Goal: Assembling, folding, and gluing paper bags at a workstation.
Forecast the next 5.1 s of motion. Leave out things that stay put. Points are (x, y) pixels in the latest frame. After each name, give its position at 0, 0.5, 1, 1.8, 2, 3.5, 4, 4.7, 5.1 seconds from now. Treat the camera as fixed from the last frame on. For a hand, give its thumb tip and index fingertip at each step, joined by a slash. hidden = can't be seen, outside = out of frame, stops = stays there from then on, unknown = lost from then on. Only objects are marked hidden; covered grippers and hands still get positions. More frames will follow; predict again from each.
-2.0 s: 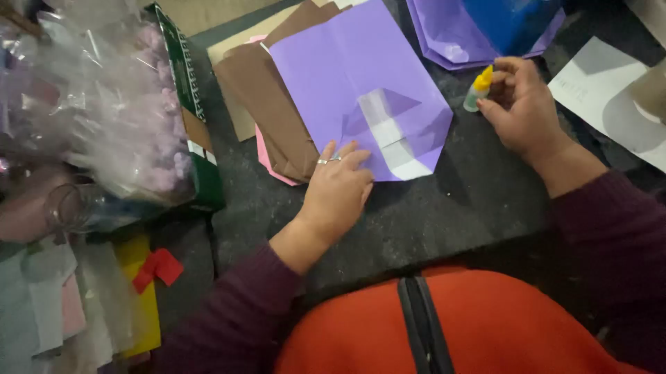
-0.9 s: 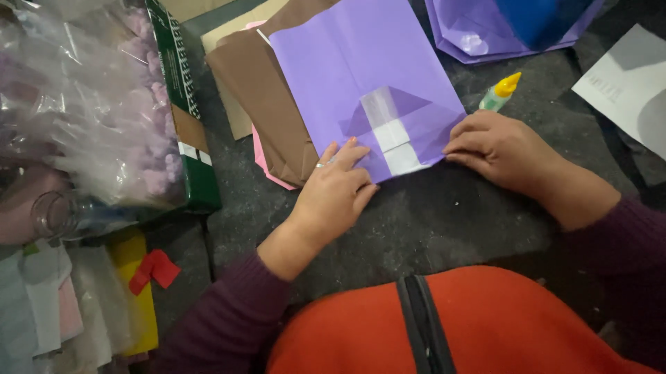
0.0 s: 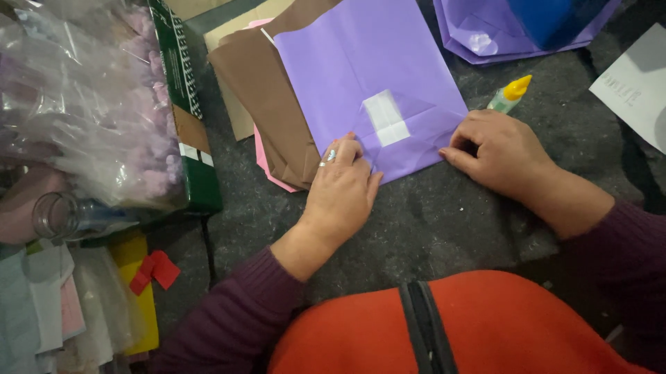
left hand: (380, 175)/(367, 171) (379, 174)/(380, 153) (372, 177)/(392, 153) (396, 214)/(414, 177) (411, 237)/(416, 179) (346, 138)/(352, 124) (346, 137)/(360, 127) (345, 143)/(367, 135) (352, 140)/(367, 126)
right hand: (444, 154)/(459, 152) (448, 153)/(461, 148) (454, 152)/(460, 140) (430, 183)/(422, 153) (431, 188)/(418, 160) (438, 111)/(433, 101) (440, 115)/(434, 110) (444, 125)/(432, 109) (436, 129)/(437, 117)

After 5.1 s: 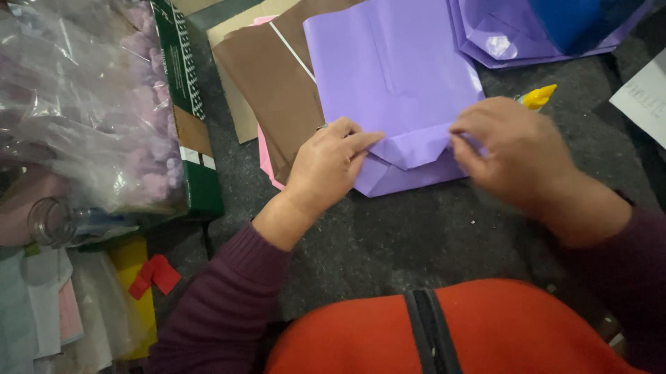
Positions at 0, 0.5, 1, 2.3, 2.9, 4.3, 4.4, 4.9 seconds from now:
purple paper bag: (394, 90) (396, 91) (400, 92) (413, 91) (410, 92) (409, 90) (411, 90) (407, 95)
left hand: (365, 151)/(381, 136) (374, 147)/(376, 138) (374, 144)/(379, 137) (376, 169)/(387, 156) (391, 174)/(386, 157) (429, 220)/(409, 146) stops
right hand: (455, 142)/(457, 129) (452, 172)/(455, 155) (447, 179)/(458, 168) (454, 175)/(463, 168) (435, 200)/(434, 161) (465, 170)/(477, 165) (469, 177)/(488, 181) (409, 241)/(422, 143)

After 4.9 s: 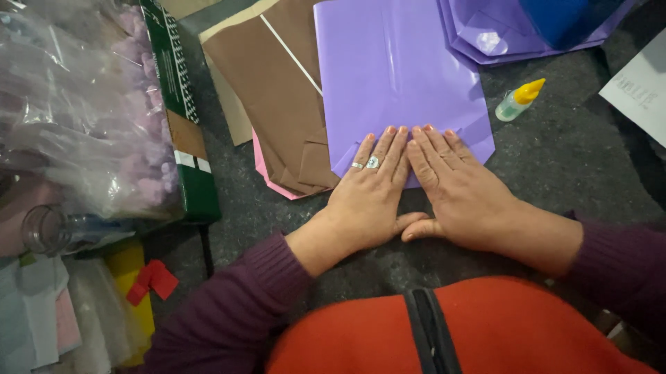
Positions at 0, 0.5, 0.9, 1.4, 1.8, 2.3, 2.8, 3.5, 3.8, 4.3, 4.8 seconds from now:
left hand: (425, 219)/(407, 140) (421, 215)/(395, 139) (396, 192)/(322, 113) (366, 162)/(362, 138) (420, 194)/(421, 136) (420, 195)/(411, 124) (413, 198)/(387, 130) (427, 180)/(373, 110) (347, 116)/(344, 97) (343, 136)/(345, 115) (461, 187)/(448, 129)
right hand: (405, 239)/(416, 140) (408, 235)/(433, 132) (414, 218)/(462, 104) (470, 162)/(480, 174) (393, 209)/(401, 117) (396, 215)/(410, 126) (398, 219)/(412, 129) (507, 121)/(511, 138) (472, 133)/(485, 144) (377, 221)/(356, 132) (376, 188)/(350, 137)

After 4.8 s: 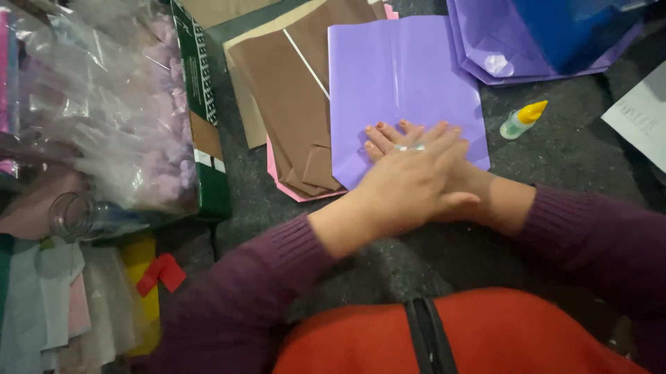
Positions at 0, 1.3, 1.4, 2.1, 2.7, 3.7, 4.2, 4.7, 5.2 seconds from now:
purple paper bag: (405, 104) (405, 104) (405, 104) (405, 104) (405, 104) (424, 108) (381, 50) outside outside
blue tape dispenser: (574, 29) (574, 29) (574, 29) (574, 29) (574, 29) (574, 29) outside outside outside
left hand: (472, 199)/(462, 144) (433, 176)/(375, 116) (432, 172)/(367, 116) (393, 96)/(341, 47) (357, 82)/(318, 34) (354, 104)/(353, 97) (299, 57)/(299, 38) outside outside
right hand: (389, 196)/(368, 147) (398, 199)/(391, 125) (398, 208)/(407, 122) (397, 211)/(414, 119) (405, 208)/(416, 107) (590, 37)/outside (561, 39)/(603, 9) outside outside

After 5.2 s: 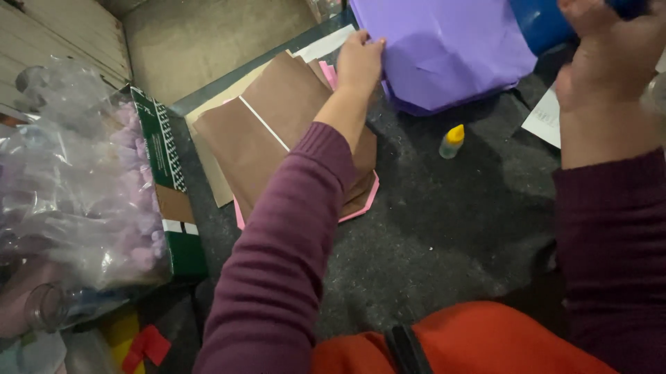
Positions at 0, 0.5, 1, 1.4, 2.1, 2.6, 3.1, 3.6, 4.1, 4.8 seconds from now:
purple paper bag: (445, 36) (411, 74) stops
small glue bottle with yellow nozzle: (452, 141) (452, 141) (452, 141) (452, 141) (456, 143) (428, 133) (393, 200) (396, 206) (391, 201) (376, 152)
blue tape dispenser: (562, 17) (457, 49) (442, 69) stops
brown paper bag with white seam: (286, 140) (286, 140) (254, 176) (262, 166) (285, 183) (299, 182) (299, 184) (299, 174) (303, 171) (307, 168)
left hand: (380, 37)/(374, 30) (327, 99)/(328, 78) (330, 221)/(298, 174) (329, 220)/(307, 190) (363, 259)/(364, 232) (386, 285)/(387, 232) (349, 241)/(356, 219) (321, 201)/(311, 183) (325, 206)/(326, 196) (352, 230)/(323, 186)
right hand: (570, 22)/(583, 20) (473, 69)/(495, 44) (479, 84)/(525, 35) (456, 100)/(470, 84) (465, 159)/(460, 127) (431, 158)/(420, 140) (407, 214)/(385, 206) (409, 215)/(385, 207) (403, 212)/(381, 195) (379, 163)/(377, 146)

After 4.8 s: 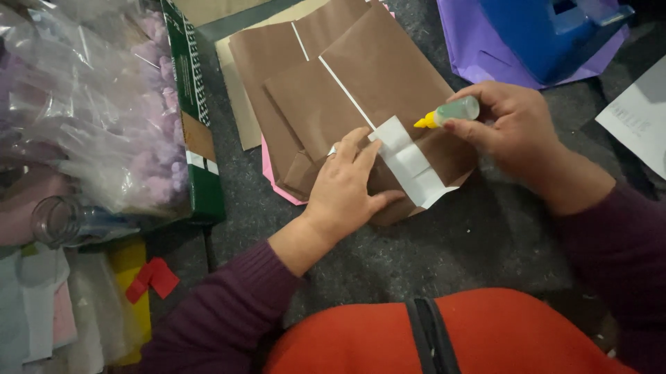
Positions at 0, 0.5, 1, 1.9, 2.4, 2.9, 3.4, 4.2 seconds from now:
small glue bottle with yellow nozzle: (448, 113) (429, 97) (418, 104) (426, 105) (422, 108) (415, 97) (427, 101) (420, 98)
left hand: (398, 195)/(377, 142) (399, 193)/(386, 148) stops
right hand: (450, 126)/(450, 107) (422, 111)/(426, 92) (412, 111)/(424, 95) (420, 117)/(427, 102) (416, 119)/(423, 106) (408, 107)/(414, 95) (421, 111)/(425, 99) (414, 110)/(417, 98)

